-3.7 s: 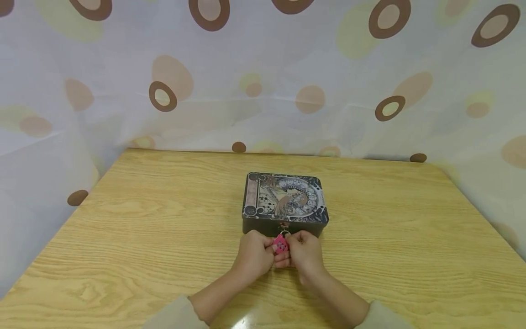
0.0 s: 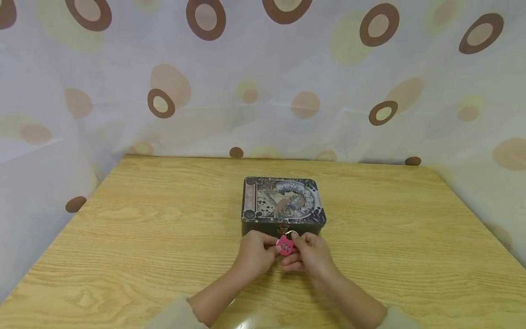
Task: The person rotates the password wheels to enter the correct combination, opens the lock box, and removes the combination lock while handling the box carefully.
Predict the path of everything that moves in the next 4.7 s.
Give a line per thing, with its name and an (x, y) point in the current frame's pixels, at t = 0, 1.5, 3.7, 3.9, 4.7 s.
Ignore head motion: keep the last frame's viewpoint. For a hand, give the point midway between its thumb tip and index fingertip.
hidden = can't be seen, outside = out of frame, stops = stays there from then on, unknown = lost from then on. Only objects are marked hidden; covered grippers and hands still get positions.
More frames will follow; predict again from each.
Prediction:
pink combination padlock: (285, 246) (328, 257) (346, 236) (346, 236) hidden
left hand: (287, 244) (328, 257) unknown
right hand: (297, 235) (335, 249) (353, 228) (353, 229) unknown

